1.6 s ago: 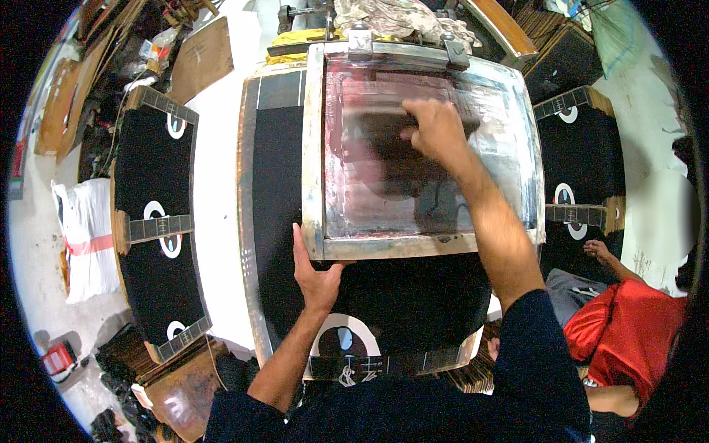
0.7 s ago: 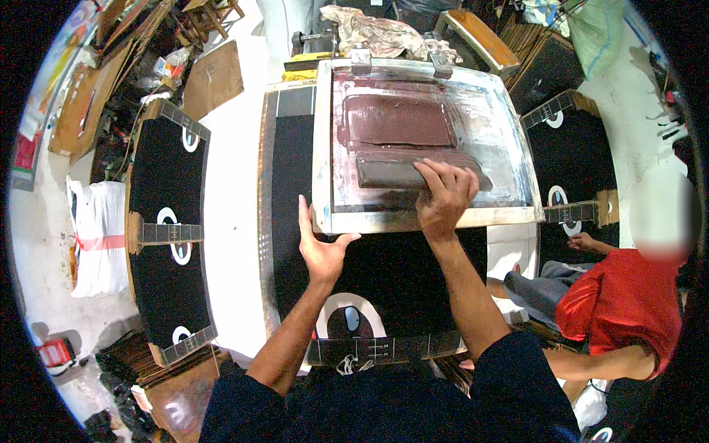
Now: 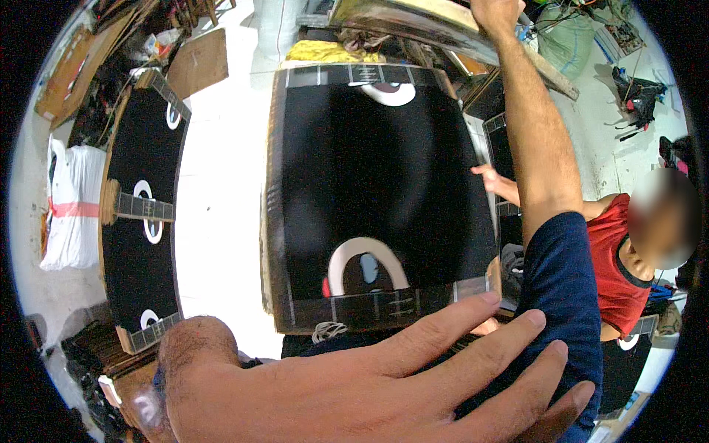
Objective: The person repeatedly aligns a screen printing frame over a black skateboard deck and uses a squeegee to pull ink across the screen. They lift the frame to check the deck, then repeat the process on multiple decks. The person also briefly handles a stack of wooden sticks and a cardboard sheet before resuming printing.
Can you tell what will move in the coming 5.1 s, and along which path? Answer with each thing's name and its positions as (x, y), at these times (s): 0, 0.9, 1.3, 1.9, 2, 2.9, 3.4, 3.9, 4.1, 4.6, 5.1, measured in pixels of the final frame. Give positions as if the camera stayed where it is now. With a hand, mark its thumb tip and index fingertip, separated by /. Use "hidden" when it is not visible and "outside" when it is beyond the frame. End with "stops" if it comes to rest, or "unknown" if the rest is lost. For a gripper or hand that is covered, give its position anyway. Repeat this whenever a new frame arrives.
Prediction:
hinged screen printing frame: (443, 24) (439, 21) (449, 14) (428, 14) (423, 12) (434, 16) (437, 25) (441, 29) (440, 30) (442, 37) (445, 44)
board with black eye-print fabric: hidden (275, 227) (279, 231) (222, 182) (221, 184) (295, 188) (372, 188) (357, 199) (359, 196) (358, 197) (364, 188)
left hand: (401, 427)/(449, 387) (286, 311)/(284, 308) (273, 315)/(268, 310) (225, 205)/(221, 203) (227, 206)/(221, 201) (223, 295)/(228, 303) (257, 263)/(262, 275) (276, 294)/(252, 292) (275, 289)/(250, 286) (273, 281)/(245, 278) (283, 257)/(249, 242)
right hand: outside outside outside outside outside outside outside outside outside outside (461, 9)/outside

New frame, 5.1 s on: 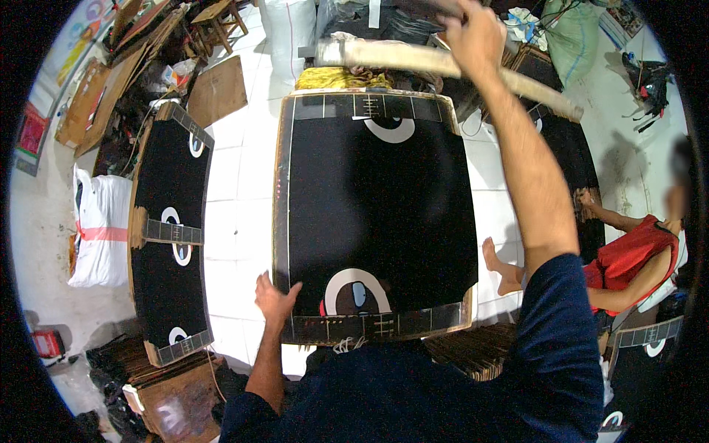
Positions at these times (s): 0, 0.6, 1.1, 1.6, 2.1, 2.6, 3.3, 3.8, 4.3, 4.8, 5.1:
hinged screen printing frame: (438, 61) (414, 145) (409, 148) (409, 148) (410, 149) (415, 145) (411, 147) (415, 146) (432, 105) (426, 45) (420, 43)
wooden squeegee: (438, 6) (404, 137) (391, 96) (395, 110) (395, 151) (397, 137) (391, 99) (403, 148) (430, 97) outside outside
left hand: (302, 280)/(269, 267) (334, 211)/(316, 213) (362, 231)/(325, 199) (361, 228)/(325, 200) (361, 230)/(327, 200) (360, 222)/(322, 194) (356, 224)/(317, 194) (353, 223)/(318, 190) (349, 160)/(295, 122) (297, 318)/(295, 322) (301, 330)/(305, 328)
right hand: (448, 21)/(450, 1) (407, 147)/(399, 131) (388, 105)/(390, 92) (395, 118)/(392, 103) (401, 158)/(397, 141) (398, 139)/(396, 127) (389, 108)/(388, 93) (405, 158)/(399, 143) (446, 112)/(441, 95) (464, 10)/outside (471, 2)/outside

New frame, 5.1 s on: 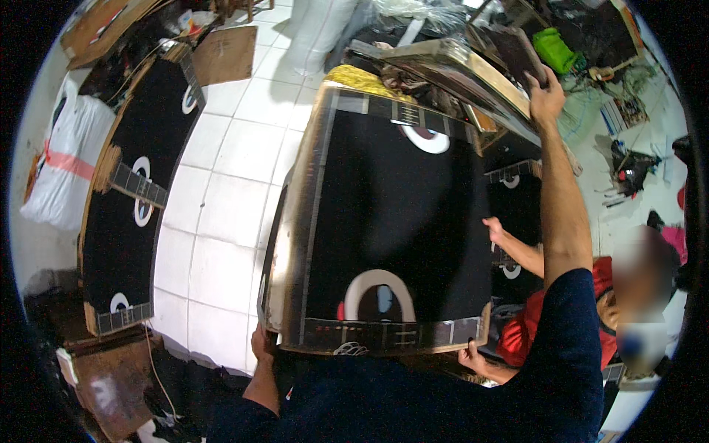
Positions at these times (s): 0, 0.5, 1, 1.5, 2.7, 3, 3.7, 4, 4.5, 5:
hinged screen printing frame: (471, 86) (467, 84) (478, 81) (485, 81) (490, 100) (485, 100) (503, 95) (471, 147) (421, 168) (418, 169)
wooden squeegee: (516, 53) (520, 52) (514, 45) (515, 43) hidden hidden hidden (476, 133) (422, 131) (413, 163)
board with black eye-print fabric: (271, 255) (273, 246) (258, 198) (327, 217) (368, 239) (367, 235) (371, 223) (381, 228) stops
left hand: (264, 325)/(266, 323) (250, 322)/(248, 321) (238, 213)/(233, 210) (426, 322)/(434, 294) (272, 305)/(256, 307) (274, 304)/(255, 306) (280, 277)/(251, 268) (357, 155)/(372, 155) (358, 229)/(333, 195) (358, 235)/(337, 197)
right hand: (528, 73)/(537, 64) (532, 67)/(541, 60) (525, 62)/(533, 53) (517, 47)/(525, 36) (525, 61)/(533, 54) (527, 54)/(535, 47) (529, 67)/(536, 60) (485, 149)/(488, 134) (420, 141)/(423, 124) (414, 168)/(416, 150)

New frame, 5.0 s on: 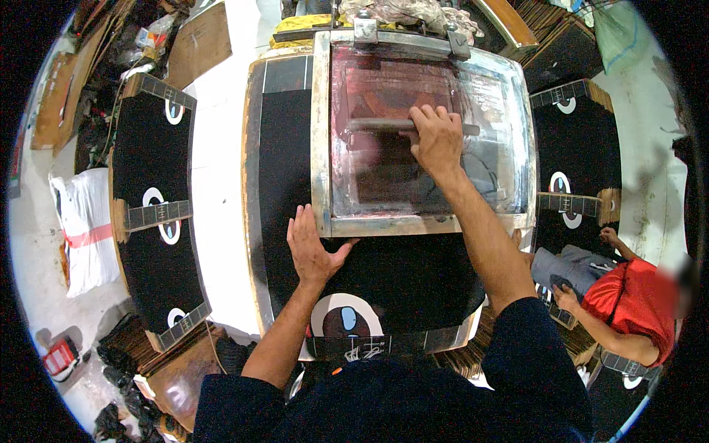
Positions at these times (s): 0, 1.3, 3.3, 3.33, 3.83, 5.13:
hinged screen printing frame: (421, 135) (424, 138) outside outside outside (513, 3)
wooden squeegee: (412, 127) (425, 112) hidden hidden hidden hidden
board with black eye-print fabric: hidden hidden hidden hidden (275, 267) (312, 238)
left hand: (352, 240)/(310, 207) (345, 235)/(304, 201) (304, 324)/(304, 321) (305, 325)/(305, 321) (267, 313)/(264, 308) (324, 308)/(294, 299)
right hand: (417, 133)/(412, 108) (418, 118)/(418, 96) unknown

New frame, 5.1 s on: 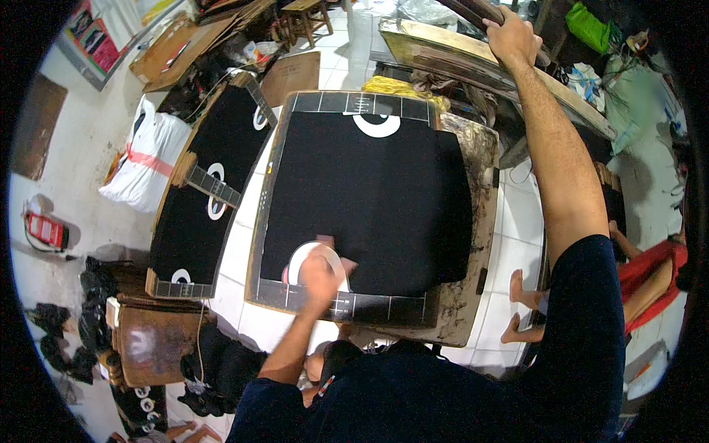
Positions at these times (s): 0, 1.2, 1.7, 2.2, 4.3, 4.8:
hinged screen printing frame: (487, 69) (487, 78) (480, 82) hidden hidden hidden
board with black eye-print fabric: (357, 205) (396, 233) (396, 229) (399, 227) (404, 211) (405, 210)
left hand: (343, 269)/(324, 250) (294, 283)/(279, 277) (296, 272)/(278, 267) (297, 270)/(276, 259) (477, 186)/(486, 167) (491, 204)/(497, 186)
right hand: (489, 22)/(498, 10) (496, 10)/outside (497, 6)/outside unknown

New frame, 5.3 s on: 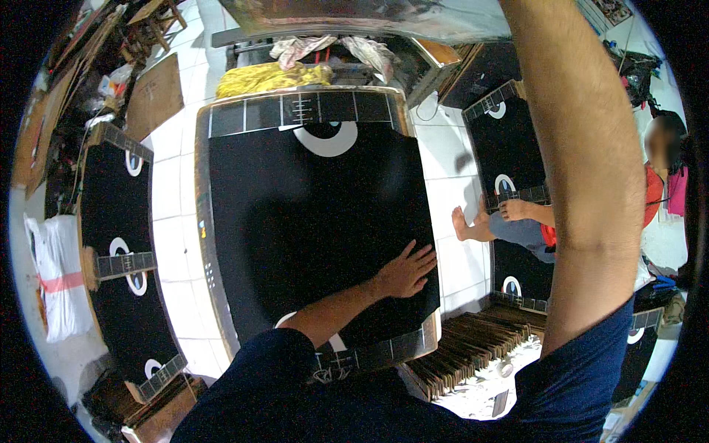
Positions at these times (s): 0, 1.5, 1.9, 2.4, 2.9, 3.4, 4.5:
hinged screen printing frame: (371, 16) (350, 158) (351, 161) (354, 162) (349, 164) (355, 161) (357, 23)
wooden squeegee: hidden (333, 104) (338, 164) (342, 146) (334, 110) (341, 168) outside
board with black eye-print fabric: (319, 230) (314, 254) stops
left hand: (424, 280)/(434, 256) (304, 263)/(258, 237) (303, 262)/(259, 235) (295, 257)/(253, 232) (291, 260)/(252, 233) (293, 257)/(253, 231) (277, 350)/(278, 349)
right hand: outside (337, 114)/(333, 99) (346, 174)/(340, 154) (341, 149)/(340, 136) (333, 122)/(333, 104) (349, 169)/(341, 158) outside

